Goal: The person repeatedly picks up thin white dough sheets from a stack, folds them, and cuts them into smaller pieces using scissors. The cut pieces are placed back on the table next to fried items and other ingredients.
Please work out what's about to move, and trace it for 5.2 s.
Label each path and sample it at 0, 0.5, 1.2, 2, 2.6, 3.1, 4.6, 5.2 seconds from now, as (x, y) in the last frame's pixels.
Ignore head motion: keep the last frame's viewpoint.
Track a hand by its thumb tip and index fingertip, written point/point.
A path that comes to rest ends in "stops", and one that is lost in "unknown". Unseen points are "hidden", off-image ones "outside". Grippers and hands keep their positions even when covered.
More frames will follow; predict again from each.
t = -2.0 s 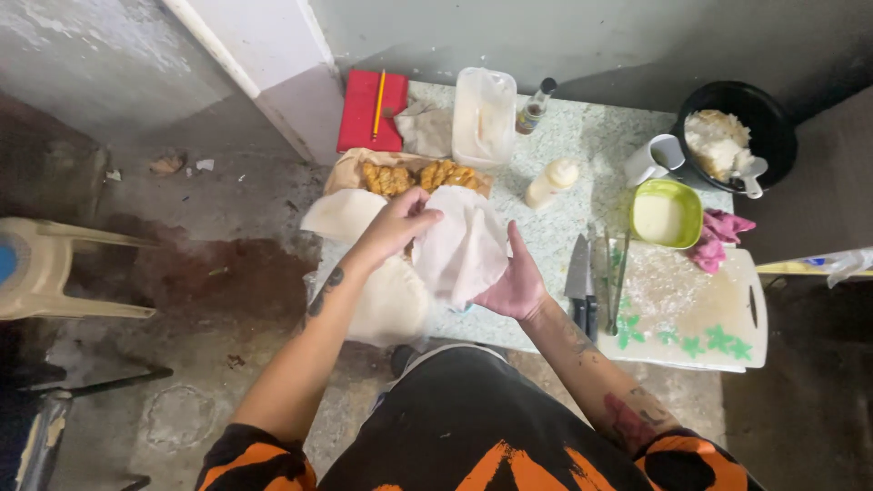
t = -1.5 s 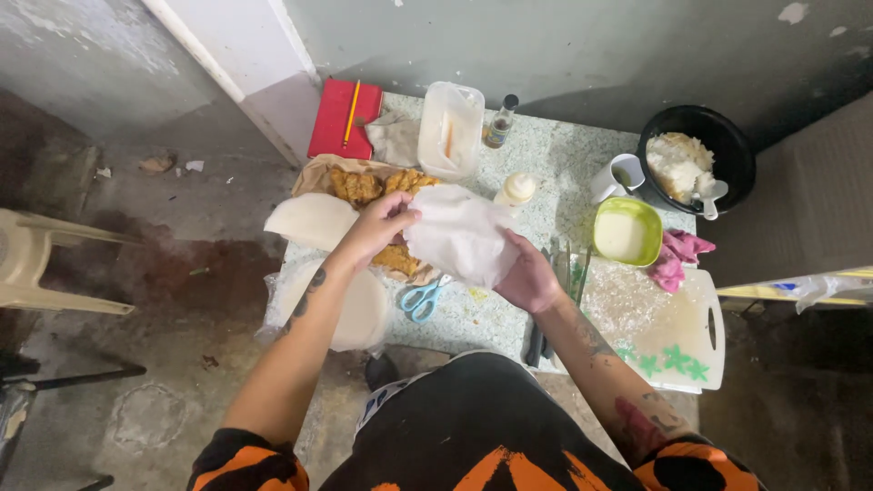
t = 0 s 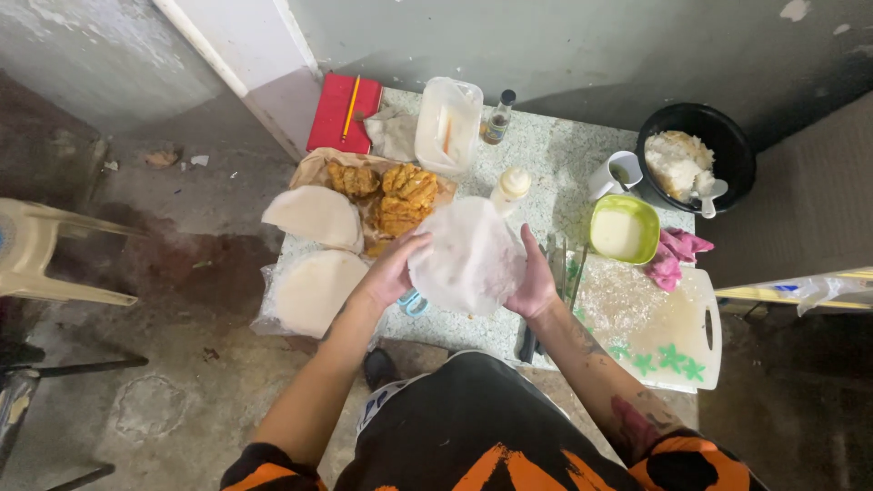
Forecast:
thin white dough sheet: (467, 255) (467, 261) (462, 269) (494, 281) (488, 228) (477, 203) (500, 224) (501, 217)
left hand: (428, 238)/(440, 230) (444, 235)/(438, 220) (430, 237)/(433, 230) (460, 259)/(465, 248) (452, 218)/(453, 214) (429, 209)/(437, 195) (481, 236)/(458, 223) (479, 241)/(498, 229)
right hand: (527, 226)/(479, 225) (514, 233)/(473, 227) (507, 248)/(476, 234) (510, 241)/(484, 250) (543, 190)/(493, 204) (526, 212)/(506, 201) (507, 213)/(475, 217) (501, 211)/(491, 196)

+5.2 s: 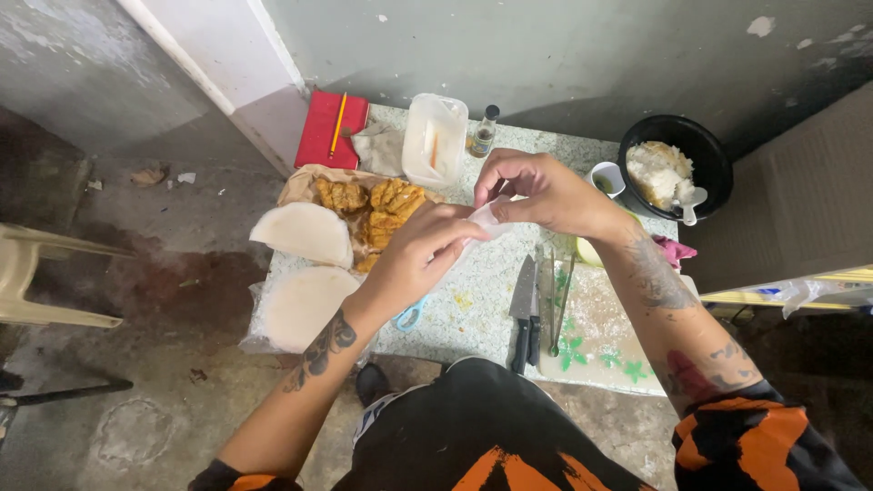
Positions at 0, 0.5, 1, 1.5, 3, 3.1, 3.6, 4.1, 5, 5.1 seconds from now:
blue-handled scissors: (411, 314) (411, 314) (411, 314) (426, 288) (470, 274) (470, 270) (468, 270) (462, 276) (463, 265) (464, 259)
thin white dough sheet: (488, 222) (497, 253) (481, 271) (498, 265) (531, 215) (531, 213) (525, 213) (514, 216) (499, 222) (495, 226)
left hand: (467, 247)/(485, 233) (474, 245)/(490, 191) (470, 219)/(479, 192) (408, 312)/(406, 303) (441, 323)/(472, 329) (445, 319)/(464, 328) (438, 320)/(454, 330) (452, 325)/(444, 340) (452, 317)/(459, 328) (444, 309)/(463, 323)
right hand: (488, 217)/(478, 203) (534, 180)/(458, 192) (515, 228)/(458, 227) (514, 254)/(485, 234) (555, 214)/(533, 177) (555, 212)/(529, 178) (548, 210)/(516, 180) (537, 212)/(502, 180) (518, 228)/(480, 216) (512, 234)/(483, 224)

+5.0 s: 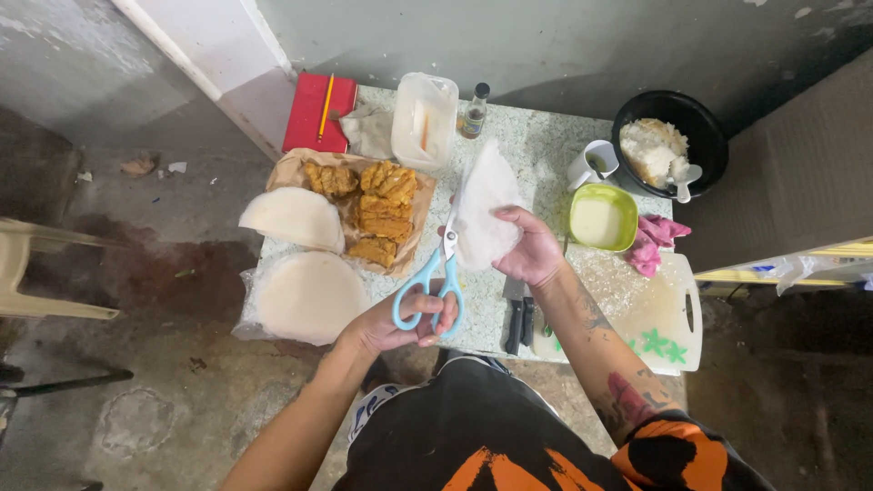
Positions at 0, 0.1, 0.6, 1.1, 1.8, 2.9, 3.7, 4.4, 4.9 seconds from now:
blue-handled scissors: (445, 251) (444, 245) (442, 243) (409, 262) (425, 263) (400, 280) stops
thin white dough sheet: (486, 207) (482, 212) (475, 219) (504, 237) (503, 245) (293, 236) (286, 215) stops
thin white dough sheet: (310, 296) (310, 296) (310, 296) (310, 296) (310, 296) (310, 296) (310, 296) (302, 299) (304, 279)
left hand: (436, 304)/(444, 315) (428, 296)/(447, 310) (445, 289)/(443, 304) (410, 287)/(405, 289) (412, 287)/(411, 276) (267, 237)/(263, 235) (279, 272)/(276, 266) (287, 269)/(286, 266) (251, 249)/(264, 240)
right hand: (503, 213)/(466, 201) (499, 219)/(470, 209) (485, 231)/(449, 217) (519, 232)/(488, 220) (512, 236)/(488, 229) (313, 246)/(315, 243) (329, 293)/(330, 281) (332, 286)/(336, 274) (357, 245)/(344, 239)

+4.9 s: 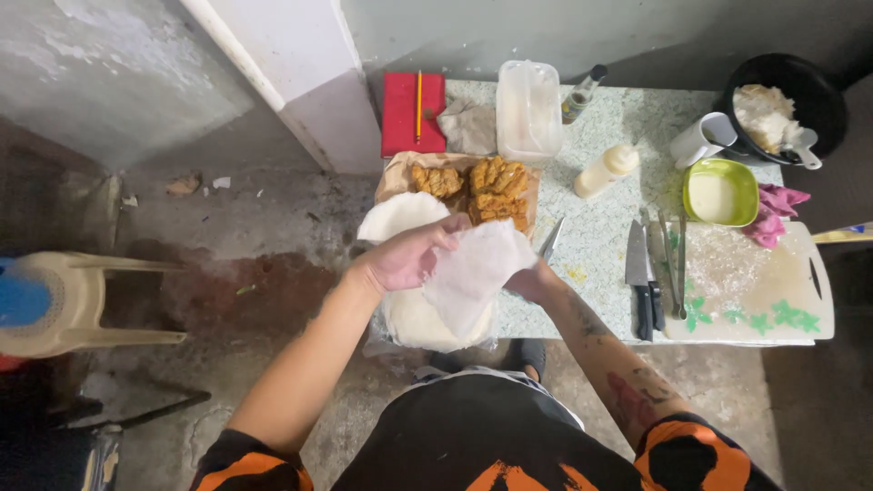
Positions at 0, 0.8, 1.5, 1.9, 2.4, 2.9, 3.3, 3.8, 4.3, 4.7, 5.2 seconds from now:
blue-handled scissors: (548, 245) (548, 245) (548, 245) (548, 245) (548, 245) (548, 245) (548, 245) (542, 254) (546, 264) (623, 273) (645, 258)
thin white dough sheet: (477, 273) (603, 199) (634, 217) (652, 218) (652, 223) (645, 235) (618, 230) (636, 234) (646, 222) (664, 200) (668, 195)
left hand: (455, 244)/(465, 234) (562, 171)/(555, 164) (630, 187)/(623, 178) (658, 217)/(654, 210) (654, 213)/(646, 203) (628, 247)/(640, 206) (609, 247)/(618, 199) (526, 268)/(521, 255) (545, 281)/(527, 279) (611, 325)/(623, 334) (632, 311)/(649, 322)
right hand: (506, 234)/(483, 231) (694, 158)/(614, 168) (680, 175)/(615, 183) (671, 185)/(620, 190) (711, 173)/(637, 176) (700, 179)/(625, 199) (646, 216)/(613, 215) (670, 219)/(634, 217) (681, 210)/(643, 207) (696, 192)/(660, 181) (704, 184)/(661, 173)

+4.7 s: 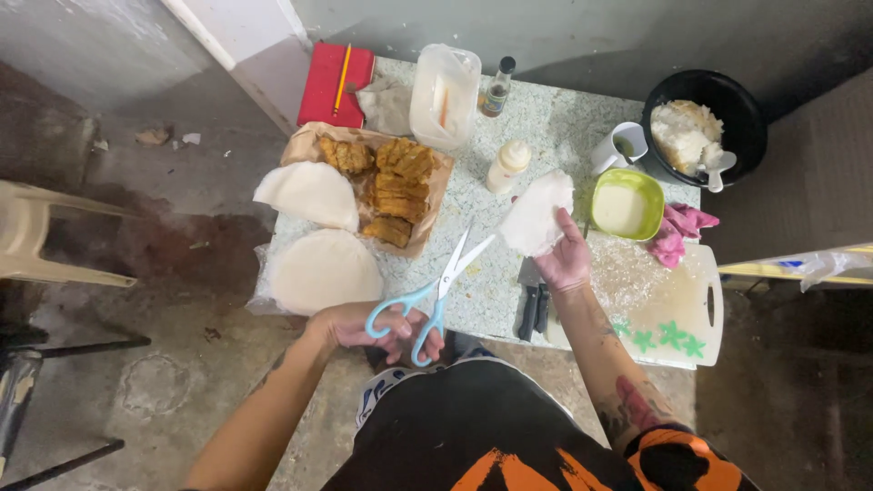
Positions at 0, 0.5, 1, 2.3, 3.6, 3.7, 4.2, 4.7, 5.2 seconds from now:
blue-handled scissors: (442, 282) (451, 271) (456, 259) (452, 252) (462, 247) (462, 247) (466, 247) (447, 235) (423, 253)
thin white dough sheet: (536, 214) (528, 210) (525, 200) (496, 215) (499, 225) (499, 225) (504, 232) (497, 241) (512, 256)
left hand: (411, 331)/(435, 342) (418, 321)/(451, 334) (437, 314)/(435, 328) (445, 308)/(460, 316) (457, 295)/(467, 302) (459, 294)/(463, 304) (443, 293)/(467, 309) (445, 267)/(449, 287) (412, 277)/(409, 273)
right hand: (562, 211)/(534, 194) (556, 204)/(525, 186) (556, 196)/(527, 180) (526, 209)/(491, 200) (518, 223)/(484, 220) (519, 223)/(484, 220) (524, 225)/(494, 223) (521, 233)/(492, 229) (532, 244)/(507, 237)

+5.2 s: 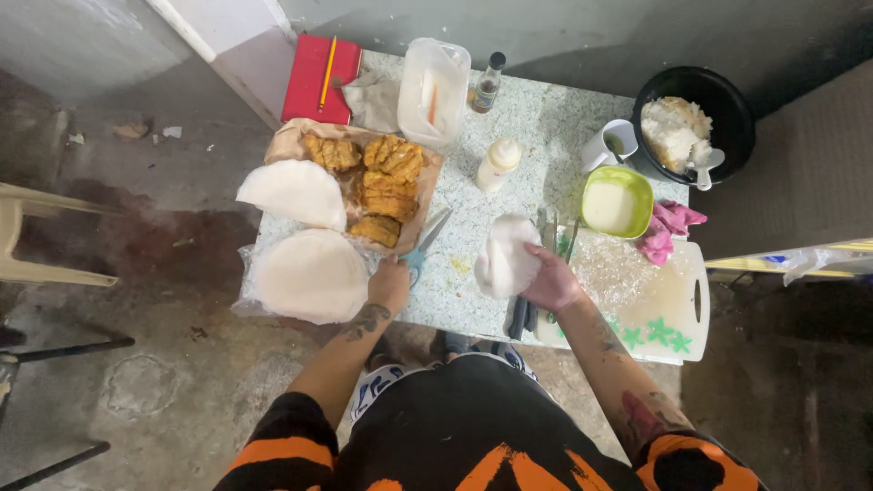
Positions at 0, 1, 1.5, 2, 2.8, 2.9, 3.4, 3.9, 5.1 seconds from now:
blue-handled scissors: (417, 252) (383, 260) stops
thin white dough sheet: (507, 256) (391, 253) (286, 205) (284, 193) stops
thin white dough sheet: (311, 276) (311, 276) (311, 276) (311, 276) (311, 276) (311, 276) (294, 262) (324, 228) (424, 225)
left hand: (406, 276)/(402, 271) (369, 260)/(370, 232) (256, 200)/(253, 196) (266, 194)/(273, 174) (270, 249)/(268, 239) (271, 250)/(269, 241) (263, 236)/(274, 226) (275, 215)/(297, 217) (381, 187)/(380, 176)
right hand: (528, 244)/(503, 237) (383, 240)/(389, 240) (310, 206)/(311, 204) (300, 209)/(293, 181) (311, 265)/(306, 243) (312, 268)/(308, 243) (309, 261)/(317, 247) (324, 222)/(320, 209) (477, 192)/(426, 187)

